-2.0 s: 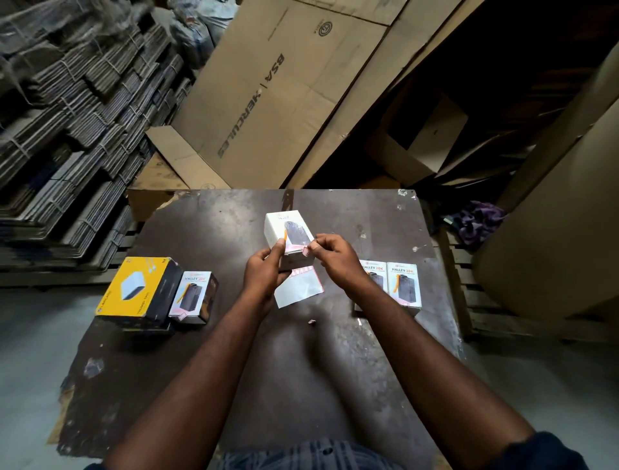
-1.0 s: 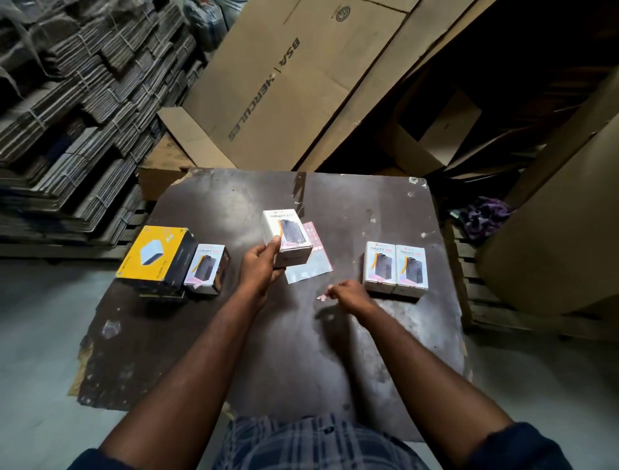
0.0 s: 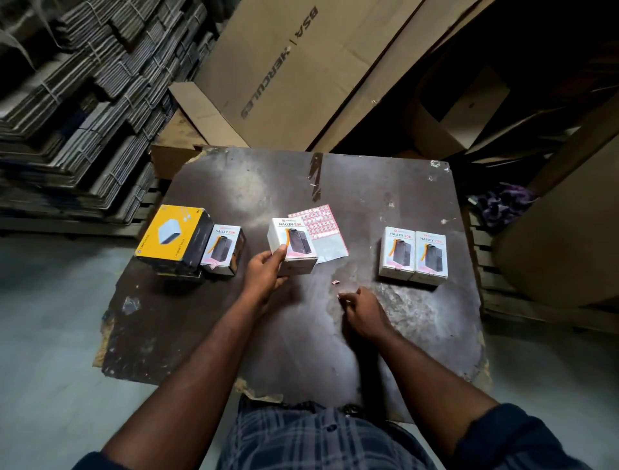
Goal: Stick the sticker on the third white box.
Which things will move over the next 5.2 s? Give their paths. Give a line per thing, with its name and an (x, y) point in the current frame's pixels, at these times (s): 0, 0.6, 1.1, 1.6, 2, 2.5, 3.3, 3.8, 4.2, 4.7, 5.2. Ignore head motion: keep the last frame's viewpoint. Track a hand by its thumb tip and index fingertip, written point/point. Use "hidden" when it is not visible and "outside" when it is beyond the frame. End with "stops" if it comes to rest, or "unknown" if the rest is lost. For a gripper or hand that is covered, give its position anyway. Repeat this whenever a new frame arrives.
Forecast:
white Halley charger box: (292, 244) (292, 248) (294, 250) (280, 261) (274, 257) (271, 248) stops
pink sticker sheet: (322, 234) (322, 234) (322, 234) (322, 234) (310, 226) (325, 224) (335, 236) (335, 232) (318, 239) stops
left hand: (284, 247)/(289, 251) (283, 251)/(288, 256) (286, 253)/(290, 257) (276, 267)/(274, 270) (262, 265)/(254, 259) (325, 263)/(318, 250) (326, 256)/(324, 259) (329, 238)/(335, 237) (316, 230)/(322, 232) (316, 230)/(323, 230) (313, 224)/(316, 226)
right hand: (345, 302)/(340, 301) (343, 309)/(344, 292) (350, 286)/(348, 296) (335, 276)/(336, 279) (310, 269)/(314, 254) (329, 269)/(328, 259) (337, 269)/(340, 260) (338, 237)/(339, 229) (323, 233)/(326, 227) (326, 228)/(327, 227) (323, 237)/(325, 236)

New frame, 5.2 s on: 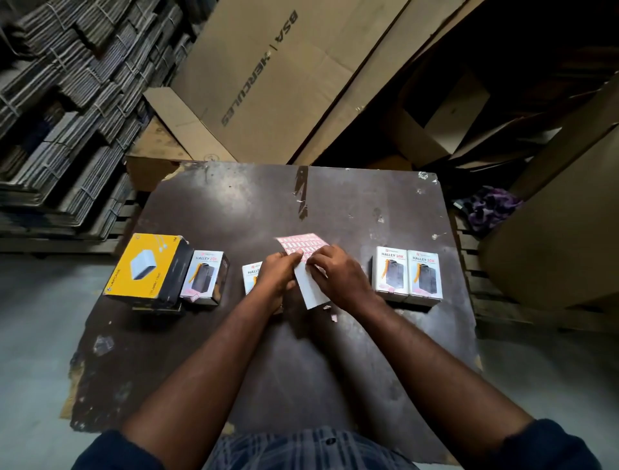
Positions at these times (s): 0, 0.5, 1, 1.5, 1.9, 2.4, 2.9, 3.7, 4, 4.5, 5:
white Halley charger box: (251, 276) (251, 276) (251, 276) (251, 276) (251, 276) (251, 276) (251, 276) (253, 291) (247, 285) (244, 266) (245, 251)
pink sticker sheet: (307, 268) (315, 280) (325, 252) stops
small pink sticker: (309, 264) (323, 257) (335, 254) (322, 260) (310, 267) (297, 279) (285, 295) (270, 301) (265, 293) (265, 279) (257, 279)
left hand: (301, 252)/(304, 253) (300, 273)/(306, 267) (310, 258)/(311, 250) (318, 257)/(318, 259) (306, 265)/(304, 267) (293, 278)/(294, 277) (278, 289)/(277, 280) (252, 293)/(256, 298) (251, 290)/(256, 294) (250, 277)/(252, 275) (251, 266)/(252, 262)
right hand: (312, 265)/(314, 264) (324, 259)/(320, 256) (336, 254)/(335, 252) (325, 260)/(327, 260) (311, 264)/(313, 267) (299, 276)/(302, 270) (284, 296)/(286, 296) (269, 302)/(268, 303) (264, 293)/(264, 295) (263, 278)/(263, 280) (256, 280)/(258, 278)

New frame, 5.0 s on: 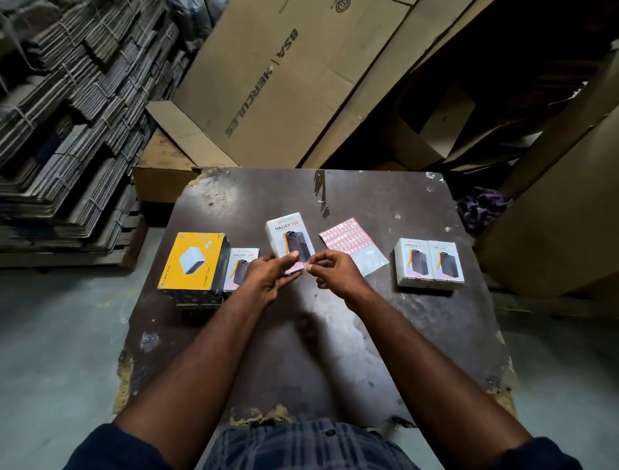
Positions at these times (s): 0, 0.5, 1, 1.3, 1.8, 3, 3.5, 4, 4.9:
white Halley charger box: (291, 242) (295, 239) (296, 239) (298, 238) (301, 239) (298, 242) (296, 245) (303, 237) (300, 236)
small pink sticker: (308, 266) (305, 269) (306, 270) (307, 269) (310, 269) (308, 268) (300, 269) (307, 256) (306, 254)
left hand: (298, 256)/(296, 253) (299, 254)/(295, 245) (301, 254)/(296, 244) (303, 255)/(297, 245) (306, 256)/(298, 243) (303, 256)/(301, 251) (300, 253)/(296, 253) (299, 243)/(305, 243) (297, 262)/(291, 220)
right hand: (307, 267)/(309, 265) (303, 270)/(318, 255) (305, 270)/(318, 254) (306, 270)/(319, 257) (309, 269)/(323, 257) (307, 264)/(320, 259) (312, 275)/(316, 252) (313, 258)/(311, 247) (311, 260)/(311, 240)

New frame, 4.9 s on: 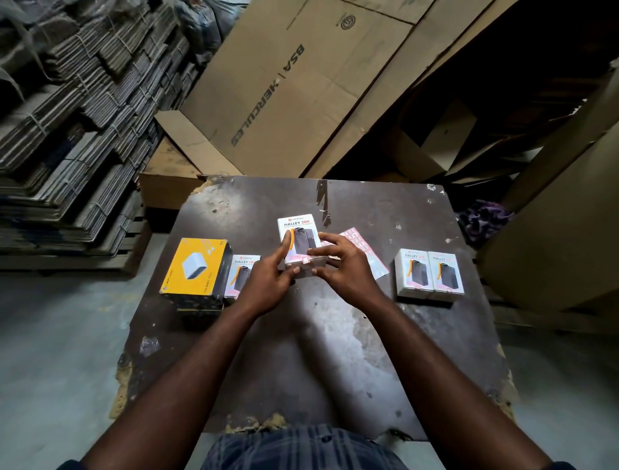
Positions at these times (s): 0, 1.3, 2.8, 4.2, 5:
white Halley charger box: (301, 243) (302, 241) (305, 255) (311, 261) (314, 249)
small pink sticker: (307, 262) (306, 253) (305, 247) hidden hidden
left hand: (298, 269)/(292, 228) (299, 258)/(294, 223) (297, 257)/(296, 237) (302, 257)/(302, 234) (303, 245)/(289, 234)
right hand: (311, 268)/(312, 248) (307, 255)/(312, 245) (315, 252)/(316, 238) (320, 248)/(324, 234) (332, 239)/(325, 237)

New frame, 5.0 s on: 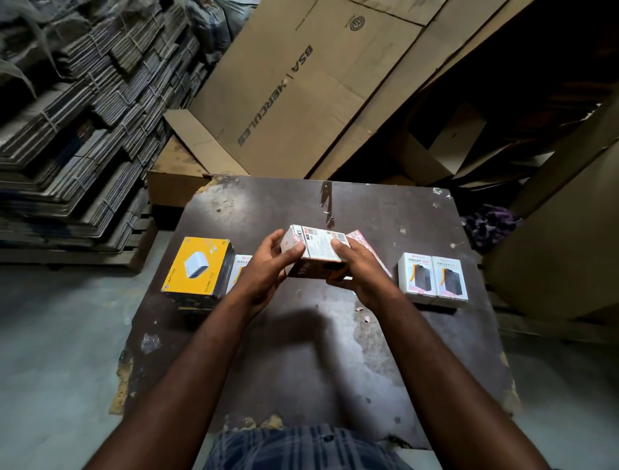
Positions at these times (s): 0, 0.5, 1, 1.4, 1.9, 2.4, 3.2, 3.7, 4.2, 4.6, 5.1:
white Halley charger box: (315, 252) (309, 260) (316, 266) (315, 269) (316, 276) (310, 277) (303, 286) stops
left hand: (304, 248)/(291, 235) (290, 246)/(291, 237) (307, 244)/(302, 234) (309, 252)/(306, 233) (312, 253)/(312, 241) (310, 251)/(313, 244) (304, 257)/(310, 251) (306, 258)/(313, 251) (310, 257)/(315, 251) (309, 256)/(315, 250) (304, 261)/(309, 253)
right hand: (334, 242)/(327, 239) (312, 256)/(322, 249) (313, 260)/(321, 227) (321, 251)/(320, 234) (328, 244)/(327, 242) (326, 248)/(325, 244) (324, 253)/(327, 256) (322, 255)/(322, 257) (323, 253)/(322, 255) (320, 255)/(322, 253) (314, 261)/(313, 232)

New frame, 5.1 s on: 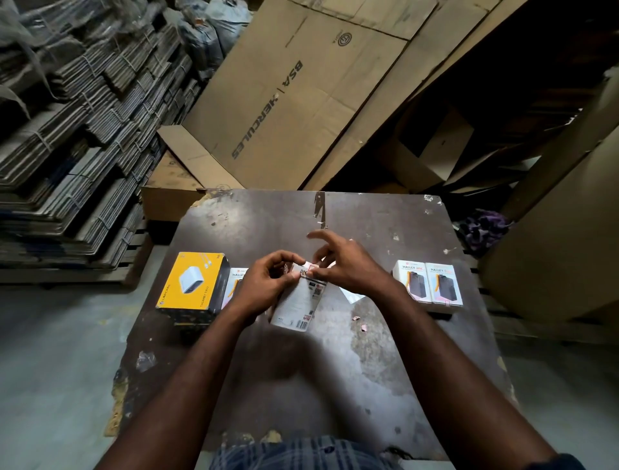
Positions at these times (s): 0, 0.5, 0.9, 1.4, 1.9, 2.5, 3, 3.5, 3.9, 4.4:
white Halley charger box: (298, 297) (303, 287) (305, 286) (310, 288) (315, 294) (317, 292) (327, 291) (367, 295) (375, 303) (392, 305)
left hand: (297, 273)/(302, 264) (294, 268)/(298, 259) (298, 267)/(301, 257) (304, 271)/(297, 259) (311, 276)/(303, 257) (309, 267)/(300, 250) (337, 270)/(310, 252) (351, 290)/(336, 272) (368, 303)/(356, 293) (384, 311)/(373, 298)
right hand: (307, 272)/(306, 244) (305, 263)/(312, 247) (304, 259)/(312, 251) (310, 254)/(319, 255) (329, 255)/(337, 255) (324, 270)/(337, 254) (337, 285)/(348, 263) (361, 298)/(365, 280) (385, 301)/(378, 297) (402, 302)/(397, 305)

